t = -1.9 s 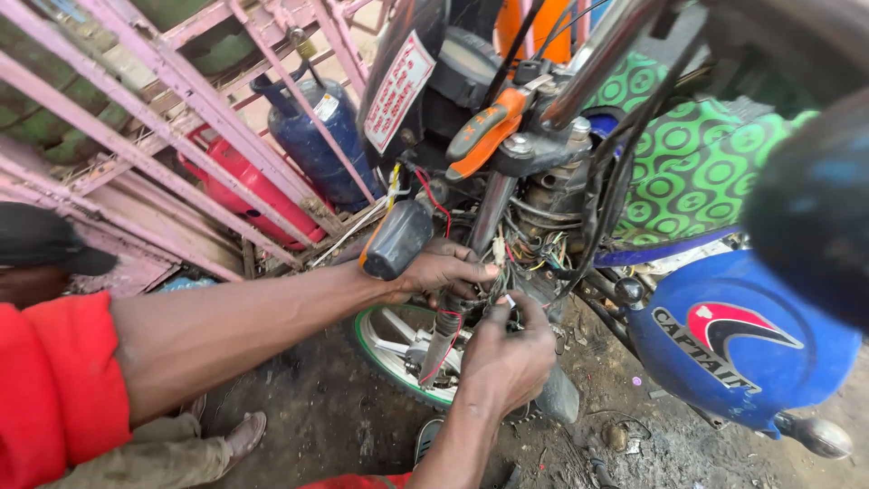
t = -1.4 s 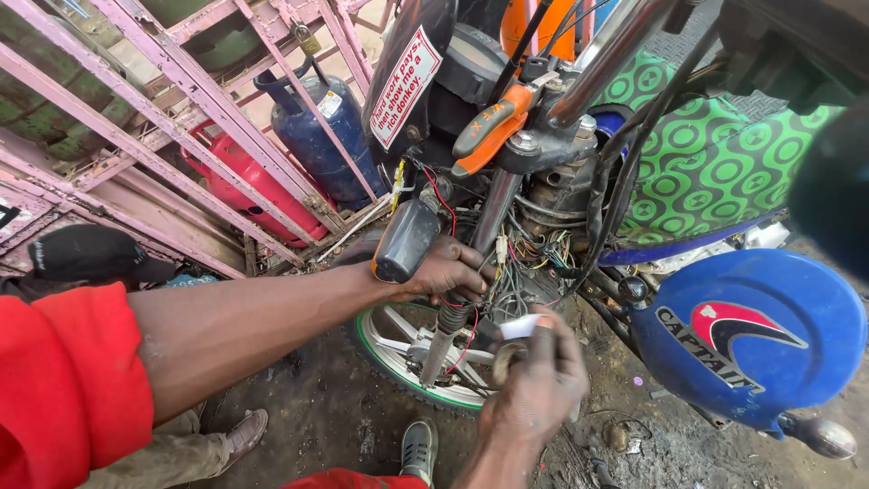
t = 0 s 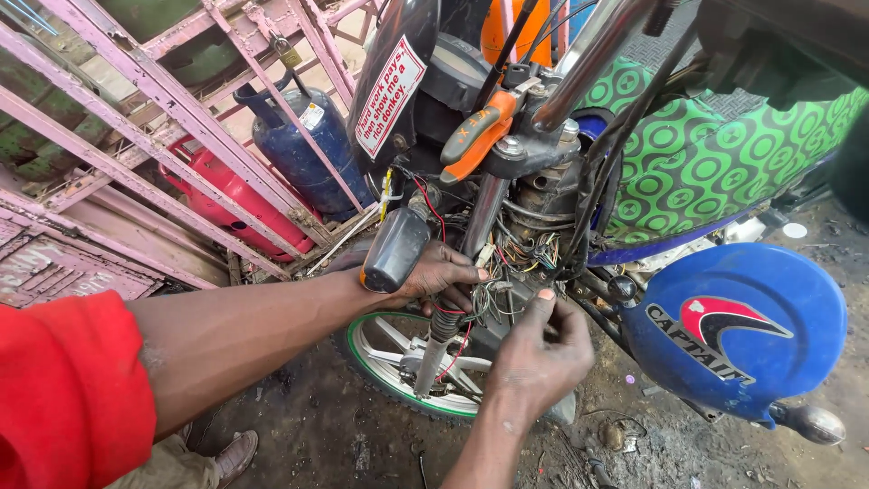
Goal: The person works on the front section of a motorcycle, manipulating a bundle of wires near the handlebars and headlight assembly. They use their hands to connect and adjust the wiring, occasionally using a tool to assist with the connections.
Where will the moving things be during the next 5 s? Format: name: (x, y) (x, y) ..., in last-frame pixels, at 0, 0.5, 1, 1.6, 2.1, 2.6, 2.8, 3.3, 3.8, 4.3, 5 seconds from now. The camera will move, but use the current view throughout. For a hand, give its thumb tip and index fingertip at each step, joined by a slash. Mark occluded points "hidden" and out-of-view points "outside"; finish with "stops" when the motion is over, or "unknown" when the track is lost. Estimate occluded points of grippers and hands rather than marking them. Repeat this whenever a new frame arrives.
bundle of thin multicolored wires: (500, 283) (500, 271) (506, 266) (501, 260) (504, 268) (504, 275) (504, 275) (501, 272) (503, 271) (500, 263) (503, 262)
right hand: (545, 298)/(535, 301) (528, 272)/(530, 240) (529, 288)/(527, 276) (513, 275)/(511, 251) (521, 285)/(513, 265) (513, 296)/(506, 272) (517, 299)/(531, 266) (521, 264)/(535, 246) (517, 275)/(530, 241) (530, 264)/(533, 246) (508, 276)/(512, 261)

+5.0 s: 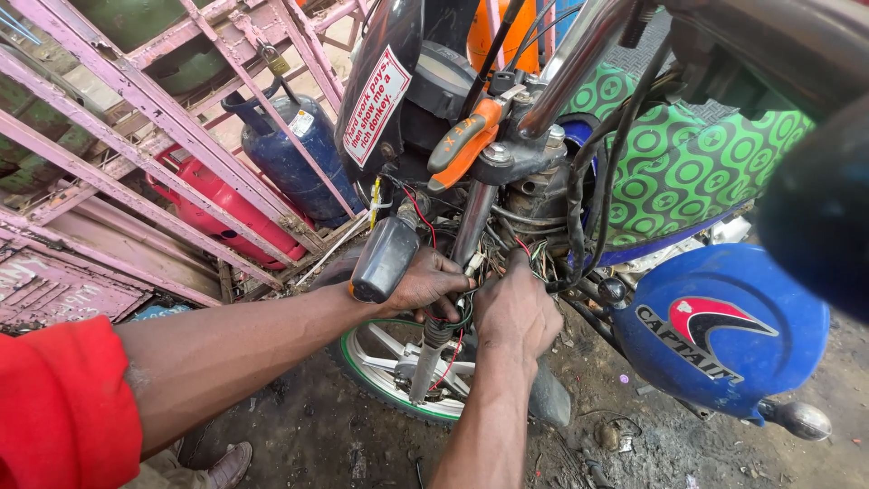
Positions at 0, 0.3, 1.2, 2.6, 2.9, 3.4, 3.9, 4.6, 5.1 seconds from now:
bundle of thin multicolored wires: (494, 266) (496, 269) (491, 275) (493, 272) (492, 273) (497, 276) (502, 277) (517, 258) (522, 258)
thick black wrapped cable: (576, 187) (576, 187) (576, 187) (576, 187) (576, 187) (576, 187) (576, 190) (530, 182) (518, 177)
right hand: (500, 280)/(503, 265) (507, 286)/(507, 262) (514, 288)/(515, 263) (508, 273)/(509, 272) (503, 278)/(507, 282) (523, 285)/(519, 283) (545, 300)/(558, 287) (495, 298)/(512, 262) (494, 293)/(492, 254)

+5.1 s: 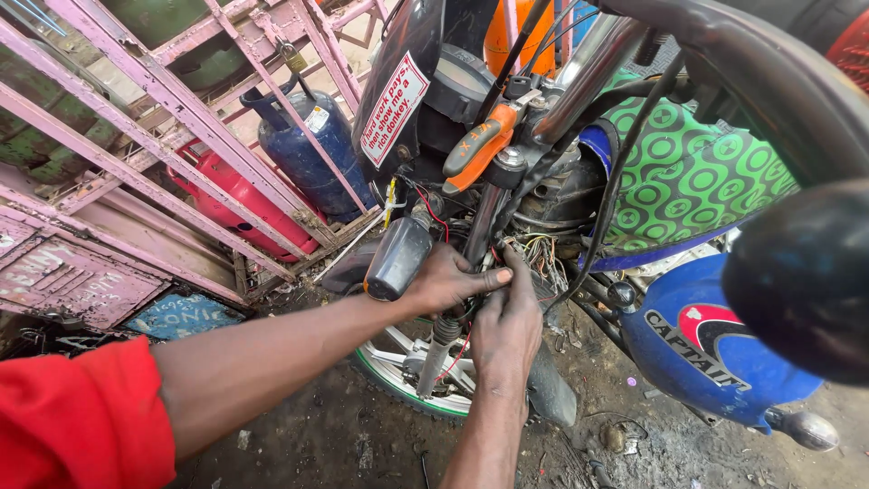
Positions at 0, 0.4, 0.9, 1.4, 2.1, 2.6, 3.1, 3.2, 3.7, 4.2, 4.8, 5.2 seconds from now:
roll of black electrical tape: hidden hidden hidden hidden hidden hidden hidden hidden hidden (518, 298) (524, 311) (524, 318)
thick black wrapped cable: (535, 177) (540, 176) (563, 182) (564, 183) (567, 186) (566, 189) (567, 187) (568, 186) (568, 188) (570, 190) (563, 195) (559, 198)
left hand: (502, 275)/(475, 292) (523, 271)/(485, 244) (500, 241)/(481, 229) (497, 239)/(483, 222) (496, 246)/(482, 229) (499, 244)/(485, 228) (499, 247)/(482, 229) (498, 249)/(481, 231) (501, 249)/(483, 229) (506, 252)/(488, 225) (490, 277)/(474, 226) (516, 282)/(530, 255)
right hand: (507, 291)/(506, 253) (507, 300)/(513, 259) (522, 286)/(531, 265) (528, 274)/(539, 270) (508, 278)/(506, 272) (515, 267)/(545, 228) (519, 263)/(520, 261) (523, 271)/(517, 267) (546, 258)/(543, 253) (553, 265)/(536, 262) (548, 274)/(545, 271) (542, 283)/(548, 272)

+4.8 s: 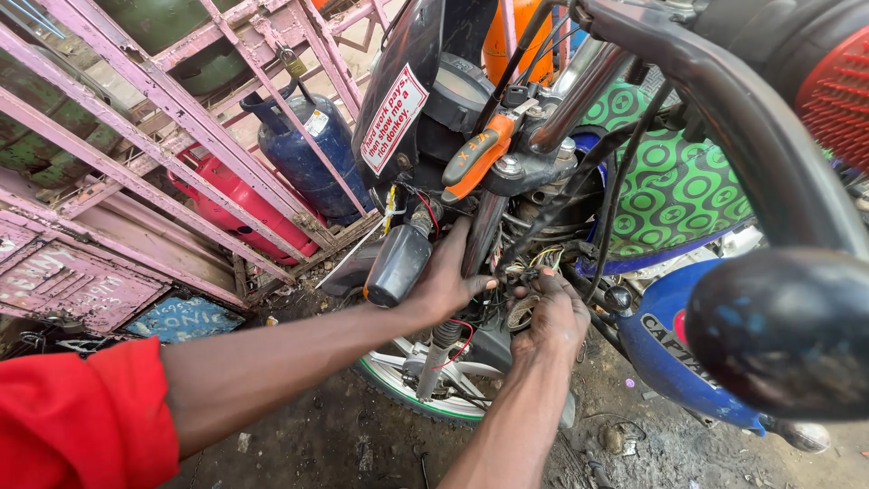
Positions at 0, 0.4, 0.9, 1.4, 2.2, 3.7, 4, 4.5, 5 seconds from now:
roll of black electrical tape: (523, 312) (523, 319) (531, 317) (544, 310) hidden (547, 307) (546, 289) (543, 281) (544, 277)
bundle of thin multicolored wires: (534, 264) (542, 262) (547, 259) (544, 264) (544, 259) (551, 266) (552, 263) stops
left hand: (489, 279)/(472, 228) (514, 284)/(528, 257) (527, 264)/(535, 267) (524, 266)/(528, 266) (539, 281)/(534, 286) (537, 264)/(532, 274) (535, 261)/(538, 267) (513, 256)/(525, 253) (534, 266)/(532, 249)
right hand: (546, 276)/(543, 273) (540, 285)/(546, 274) (541, 272)/(549, 266) (573, 290)/(589, 272) (573, 254)/(560, 258) (530, 296)/(548, 292) (542, 297)/(547, 293) (537, 281)/(536, 275) (553, 284)/(550, 274)

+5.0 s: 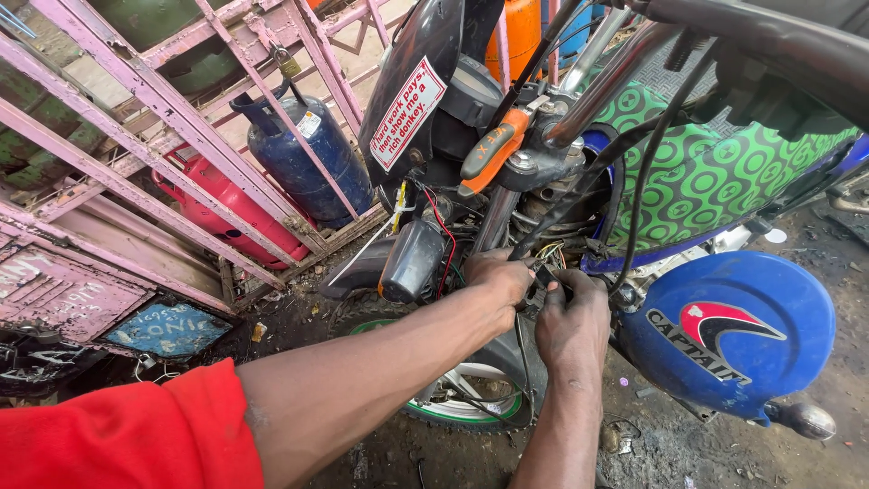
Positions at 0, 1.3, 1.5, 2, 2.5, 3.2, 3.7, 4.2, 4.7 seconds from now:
roll of black electrical tape: (547, 278) (566, 253) (571, 253) (573, 256) (574, 259) (571, 261) (555, 244) (555, 248) (555, 252)
bundle of thin multicolored wires: (550, 258) hidden hidden hidden (547, 268) hidden hidden hidden (549, 278)
left hand: (535, 268)/(533, 251) (537, 278)/(533, 243) (532, 283)/(536, 237) (539, 270)/(539, 242) (538, 260)/(541, 252) (547, 272)/(539, 264) (531, 274)/(540, 276) (529, 273)/(536, 271) (540, 272)/(545, 268)
right hand: (558, 284)/(553, 275) (549, 240)/(546, 250) (555, 248)/(573, 238) (551, 267)/(556, 244) (564, 275)/(576, 241) (557, 271)/(579, 240) (548, 250)/(559, 224) (552, 235)/(568, 235) (572, 280)/(575, 255)

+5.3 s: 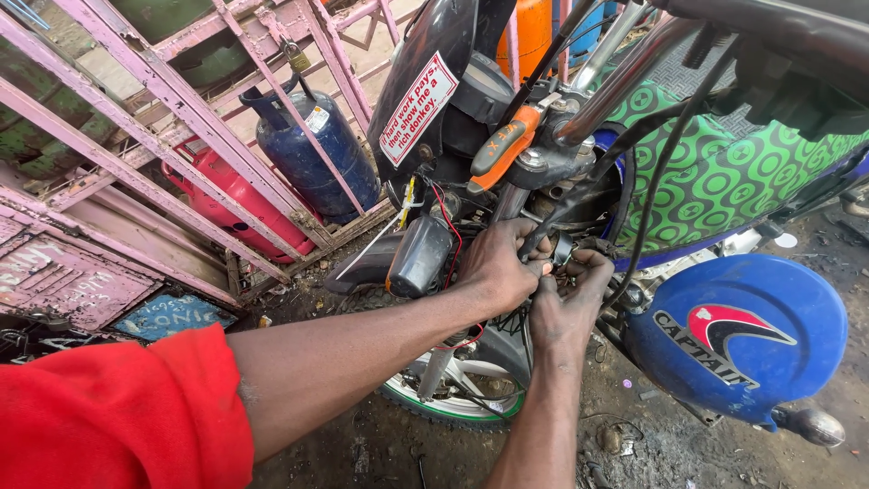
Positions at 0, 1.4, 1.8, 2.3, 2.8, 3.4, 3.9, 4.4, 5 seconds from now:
roll of black electrical tape: (562, 250) (578, 255) (579, 259) (594, 252) (583, 252) (570, 252) (611, 283) (593, 304) (563, 340)
bundle of thin multicolored wires: (558, 274) hidden (555, 274) (556, 269) hidden hidden (567, 260) (567, 253) (567, 262)
thick black wrapped cable: (574, 198) (578, 198) (581, 199) (583, 199) (584, 198) (585, 196) (589, 198) (592, 197) (597, 200)
left hand: (543, 263)/(548, 254) (549, 261)/(560, 263) (547, 264)/(554, 258) (547, 263)/(549, 264) (548, 261)/(549, 266) (552, 260)/(555, 269) (551, 261)/(557, 261) (556, 256)/(558, 266) (567, 262)/(543, 266)
right hand: (550, 276)/(579, 252) (576, 256)/(592, 256) (594, 252)/(636, 253) (585, 238)/(590, 225) (563, 232)/(549, 233) (557, 275)/(594, 245) (586, 270)/(594, 271) (563, 267)/(549, 275) (562, 300)/(552, 314)

